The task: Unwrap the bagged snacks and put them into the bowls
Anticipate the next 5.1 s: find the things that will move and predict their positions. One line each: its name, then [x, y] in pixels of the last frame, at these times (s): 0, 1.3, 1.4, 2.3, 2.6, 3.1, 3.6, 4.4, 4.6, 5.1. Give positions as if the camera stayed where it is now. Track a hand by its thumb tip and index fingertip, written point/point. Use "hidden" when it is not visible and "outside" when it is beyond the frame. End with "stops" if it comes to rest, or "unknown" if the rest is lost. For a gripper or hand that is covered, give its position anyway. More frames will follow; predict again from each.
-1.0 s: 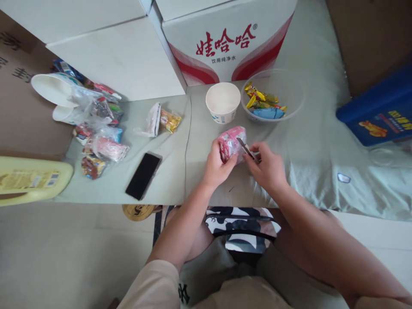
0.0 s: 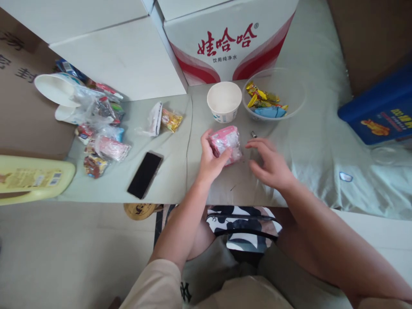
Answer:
pink wafer snack packets: [226, 144] [229, 159] [229, 158] [236, 157] [236, 157] [240, 151] [235, 148] [243, 153] [233, 154] [241, 141]
clear plastic wrap: [231, 146] [233, 157] [234, 156] [245, 154] [229, 155] [249, 139] [230, 140] [230, 154] [215, 144] [199, 143]
left hand: [233, 149]/[214, 132] [216, 146]/[215, 145] [214, 145]/[213, 145] [209, 151]/[209, 133] [217, 151]/[218, 152] [222, 149]/[221, 155] [216, 145]/[211, 146] [214, 163]/[224, 148] [199, 155]/[201, 144] [176, 149]/[172, 146]
right hand: [251, 160]/[243, 149] [249, 158]/[247, 160] [252, 157]/[249, 158] [278, 141]/[278, 140] [244, 168]/[240, 171] [252, 156]/[245, 148] [234, 170]/[236, 146] [250, 148]/[237, 150] [239, 156]/[230, 152] [245, 153]/[244, 144]

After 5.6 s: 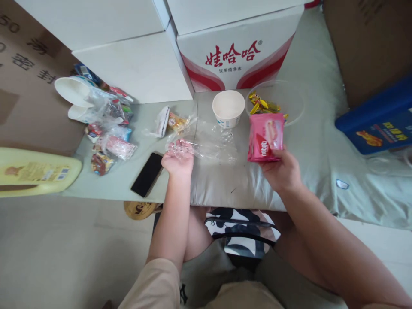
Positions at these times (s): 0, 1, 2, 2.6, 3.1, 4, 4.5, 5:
pink wafer snack packets: [266, 137] [285, 96] stops
clear plastic wrap: [206, 142] hidden [242, 155] [230, 152] [247, 157] [254, 220] [241, 191] [243, 176]
right hand: [267, 150]/[264, 142] [298, 129]/[304, 124] [266, 140]/[266, 147] [269, 144]/[276, 131] [297, 147]/[292, 143] [271, 167]/[262, 167] [244, 181]/[250, 182] [253, 169]/[251, 164]

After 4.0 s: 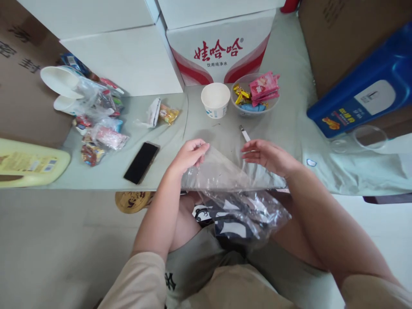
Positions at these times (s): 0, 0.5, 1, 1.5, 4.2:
clear plastic wrap: [237, 193] [225, 167] [228, 157] [231, 146] [223, 145]
left hand: [214, 146]/[205, 153] [193, 125]/[217, 134] [222, 147]/[221, 144] [210, 140]/[208, 145] [216, 137]/[217, 139]
right hand: [250, 146]/[244, 149] [227, 157]/[233, 160] [236, 149]/[235, 146] [243, 150]/[243, 156] [223, 143]/[231, 142]

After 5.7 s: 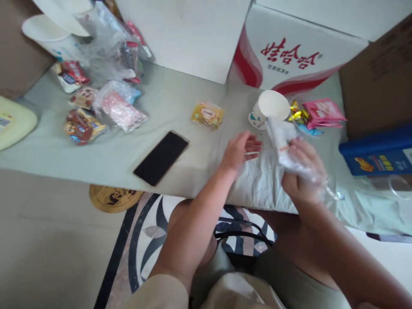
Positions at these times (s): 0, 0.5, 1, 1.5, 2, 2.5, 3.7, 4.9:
white snack packets: [286, 146] [322, 151] [333, 146] [284, 126] [310, 135] [292, 141] [296, 159] [292, 157]
clear plastic wrap: [300, 163] [320, 158] [331, 154] [285, 132] [310, 141] [294, 148] [298, 162] [294, 146]
left hand: [254, 133]/[259, 143] [292, 151]/[273, 138] [298, 158]/[271, 134] [265, 133]/[236, 114] [285, 144]/[256, 122] [271, 147]/[251, 128] [262, 147]/[260, 147] [255, 146]/[252, 151]
right hand: [279, 165]/[279, 146] [284, 168]/[281, 167] [299, 156]/[297, 148] [296, 156]/[288, 161] [288, 156]/[284, 168] [293, 158]/[289, 154] [282, 168]/[275, 166] [274, 164]/[272, 163]

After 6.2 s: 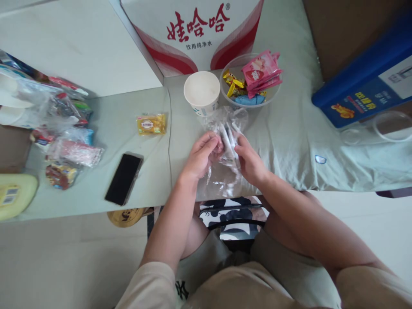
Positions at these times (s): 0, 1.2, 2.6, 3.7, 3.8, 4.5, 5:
white snack packets: [227, 142] [219, 163] [242, 93] [253, 92] stops
clear plastic wrap: [225, 154] [164, 157] [168, 147] [198, 164] [195, 167] [208, 152] [211, 152]
left hand: [221, 135]/[217, 145] [112, 138]/[112, 145] [139, 126]/[138, 136] [176, 135]/[187, 154] [166, 131]/[175, 150] [150, 126]/[163, 140] [180, 130]/[178, 134]
right hand: [227, 150]/[221, 140] [222, 159]/[210, 153] [243, 99]/[239, 83] [206, 158]/[205, 147] [210, 153]/[213, 153] [250, 134]/[263, 118] [252, 134]/[260, 120]

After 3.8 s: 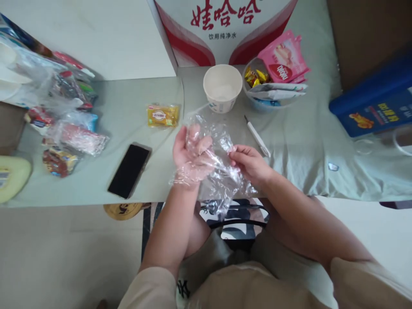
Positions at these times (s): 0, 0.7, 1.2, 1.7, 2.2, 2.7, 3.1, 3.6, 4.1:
clear plastic wrap: [212, 163] [226, 148] [228, 149] [234, 150] [237, 151] [240, 157] [238, 158] [236, 157] [242, 186]
left hand: [185, 122]/[194, 143] [168, 116]/[181, 131] [198, 123]/[195, 127] [196, 132]/[185, 125] [205, 136]/[203, 134] [202, 137]/[192, 144] [205, 134]/[194, 141] [202, 126]/[193, 134] [224, 140]/[213, 146]
right hand: [230, 150]/[230, 150] [272, 133]/[283, 118] [274, 134]/[282, 120] [290, 137]/[288, 135] [282, 141]/[276, 139] [285, 150]/[280, 152] [280, 149]/[278, 152] [280, 151]/[279, 153] [255, 167]/[251, 163]

